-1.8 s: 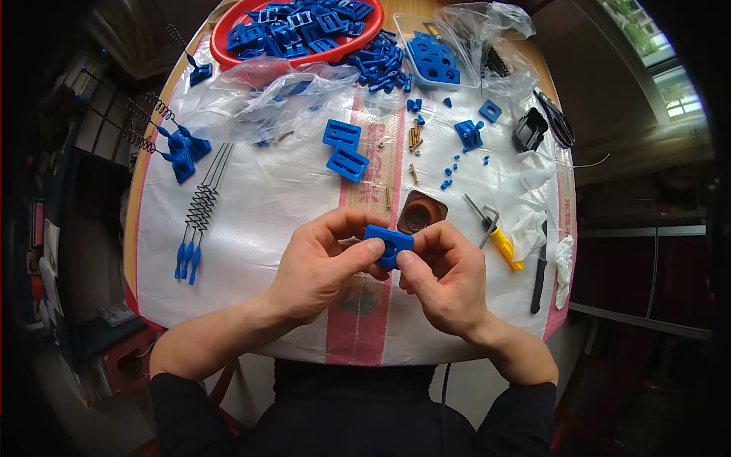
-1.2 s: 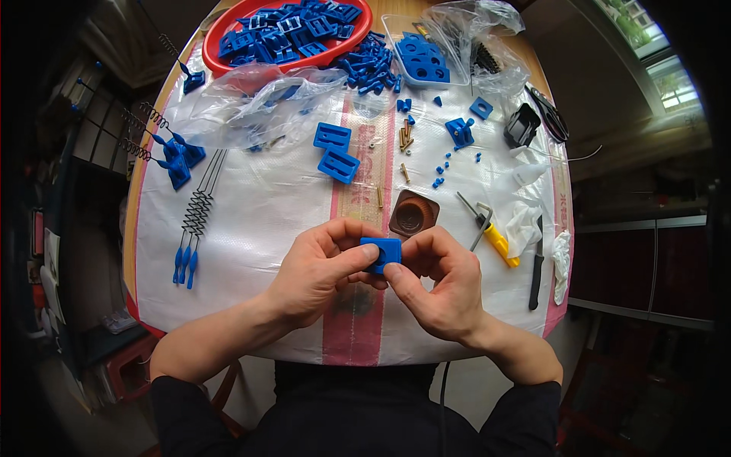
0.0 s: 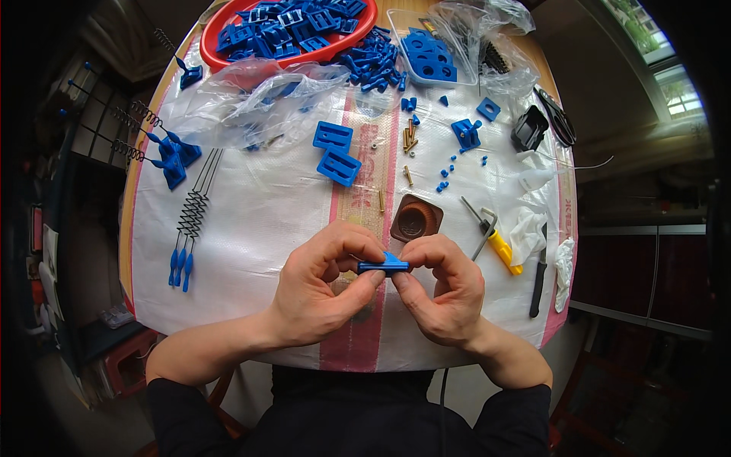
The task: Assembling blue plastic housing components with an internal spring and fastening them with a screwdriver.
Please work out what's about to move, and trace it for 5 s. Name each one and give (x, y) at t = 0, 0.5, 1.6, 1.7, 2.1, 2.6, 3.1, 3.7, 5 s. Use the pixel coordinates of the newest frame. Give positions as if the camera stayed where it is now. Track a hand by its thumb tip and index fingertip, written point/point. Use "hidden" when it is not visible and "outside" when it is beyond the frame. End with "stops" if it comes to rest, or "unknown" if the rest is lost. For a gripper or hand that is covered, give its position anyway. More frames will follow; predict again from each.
blue plastic housing with round hole: (384, 265) (391, 263) (396, 256) (397, 254) (393, 255) (395, 257) (397, 260) (397, 262) (400, 266)
left hand: (375, 279)/(384, 255) (376, 280)/(368, 254) (373, 273)/(371, 249) (371, 271)/(367, 246) (371, 261)/(370, 240) (370, 266)/(372, 247) (371, 268)/(372, 251) (374, 271)/(372, 255) (376, 277)/(375, 260)
right hand: (397, 275)/(405, 263) (401, 274)/(413, 260) (407, 266)/(419, 253) (408, 264)/(420, 251) (405, 265)/(416, 250) (410, 265)/(418, 253) (409, 267)/(419, 258) (411, 271)/(420, 261) (412, 275)/(423, 266)

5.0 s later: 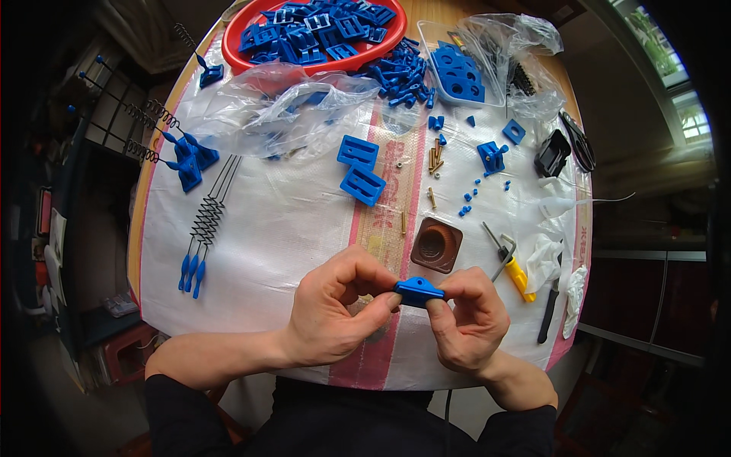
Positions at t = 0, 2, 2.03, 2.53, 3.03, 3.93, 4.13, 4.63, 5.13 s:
left hand: (394, 300)/(395, 285) (399, 297)/(401, 279) (399, 298)/(401, 279) (399, 299)/(401, 281) (398, 298)/(399, 280) (396, 290)/(402, 264) (394, 286)/(401, 266) (394, 282)/(396, 265) (392, 277)/(393, 261)
right hand: (429, 300)/(441, 292) (438, 299)/(451, 285) (438, 299)/(450, 285) (437, 299)/(449, 286) (437, 300)/(447, 286) (431, 298)/(445, 278) (430, 300)/(443, 277) (417, 308)/(442, 262) (405, 311)/(435, 257)

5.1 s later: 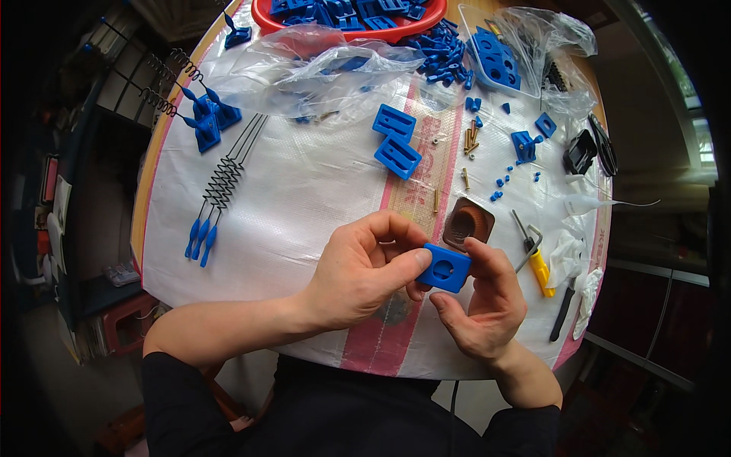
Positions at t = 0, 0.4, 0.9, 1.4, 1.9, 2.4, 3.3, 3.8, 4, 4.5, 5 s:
left hand: (423, 256)/(424, 239) (417, 248)/(429, 241) (413, 248)/(429, 244) (410, 240)/(433, 244) (420, 257)/(439, 243) (438, 286)/(446, 241) (429, 276)/(449, 246) (429, 269)/(450, 242) (433, 268)/(451, 240) (431, 276)/(451, 241) (431, 276)/(450, 240)
right hand: (430, 294)/(468, 239) (432, 292)/(464, 244) (431, 294)/(463, 249) (430, 293)/(465, 245) (430, 294)/(461, 247) (429, 297)/(460, 250) (436, 291)/(458, 252) (436, 290)/(463, 249) (437, 291)/(464, 252) (441, 291)/(465, 261) (443, 289)/(464, 260)

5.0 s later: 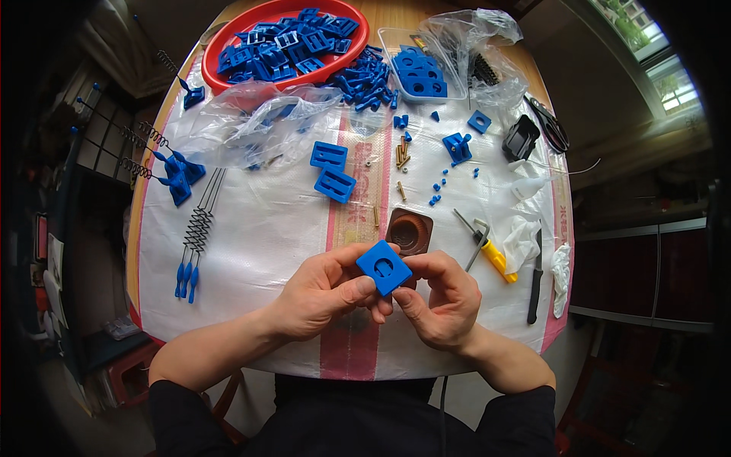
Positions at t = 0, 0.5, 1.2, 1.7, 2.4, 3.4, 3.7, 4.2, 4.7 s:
blue plastic housing with round hole: (384, 267) (384, 267) (386, 281) (389, 288) (388, 287) (397, 294) (396, 296) (387, 289) (384, 288)
left hand: (372, 281)/(393, 248) (375, 281)/(395, 247) (373, 287)/(397, 258) (380, 298)/(398, 267) (376, 297)/(400, 267) (381, 294)/(400, 265) (381, 293)/(400, 263) (373, 281)/(397, 265) (370, 272)/(399, 266)
right hand: (392, 291)/(405, 262) (396, 291)/(404, 262) (401, 286)/(409, 265) (396, 288)/(404, 278) (394, 291)/(402, 280) (405, 281)/(407, 272) (403, 282)/(406, 273) (383, 313)/(407, 263) (374, 318)/(400, 265)

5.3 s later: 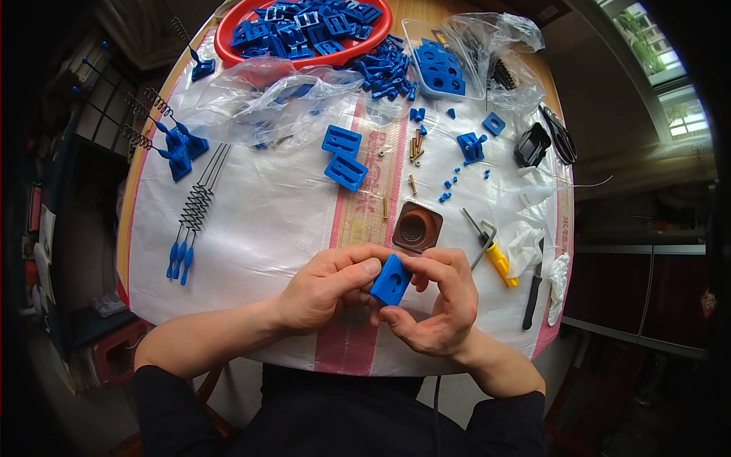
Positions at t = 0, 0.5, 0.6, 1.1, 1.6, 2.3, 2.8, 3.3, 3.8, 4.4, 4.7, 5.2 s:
left hand: (373, 262)/(403, 262) (382, 267)/(401, 252) (381, 269)/(398, 249) (386, 270)/(396, 247) (386, 273)/(396, 247) (384, 271)/(395, 250) (385, 273)/(399, 248) (384, 275)/(402, 250) (373, 258)/(405, 244) (372, 271)/(396, 257) (380, 282)/(397, 263) (377, 286)/(399, 264)
right hand: (378, 310)/(409, 259) (388, 302)/(406, 264) (392, 298)/(406, 268) (394, 296)/(401, 282) (395, 298)/(402, 286) (395, 296)/(402, 285) (392, 299)/(406, 275) (387, 299)/(404, 258) (390, 297)/(426, 243) (405, 278)/(423, 262) (405, 281)/(417, 271) (404, 286)/(417, 276)

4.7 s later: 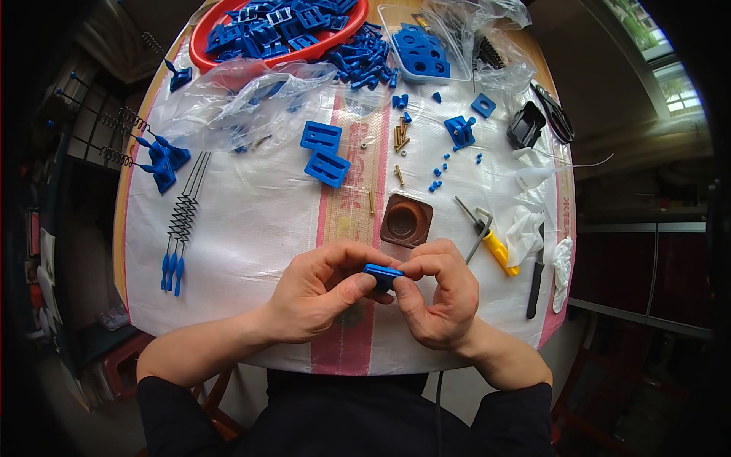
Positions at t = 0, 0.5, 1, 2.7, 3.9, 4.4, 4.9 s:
blue plastic housing with round hole: (383, 276) (384, 278) (375, 271) (386, 270) (363, 241) (353, 239) (350, 234)
left hand: (368, 281)/(386, 259) (366, 285)/(387, 261) (373, 301)/(385, 231) (370, 282)/(397, 252) (370, 260)/(377, 210) (362, 254)/(369, 210) (358, 250)/(362, 205)
right hand: (396, 278)/(407, 268) (394, 284)/(406, 273) (396, 288)/(396, 285) (390, 278)/(406, 256) (391, 435)/(418, 434) (432, 360)/(438, 351) (410, 387)/(413, 373)

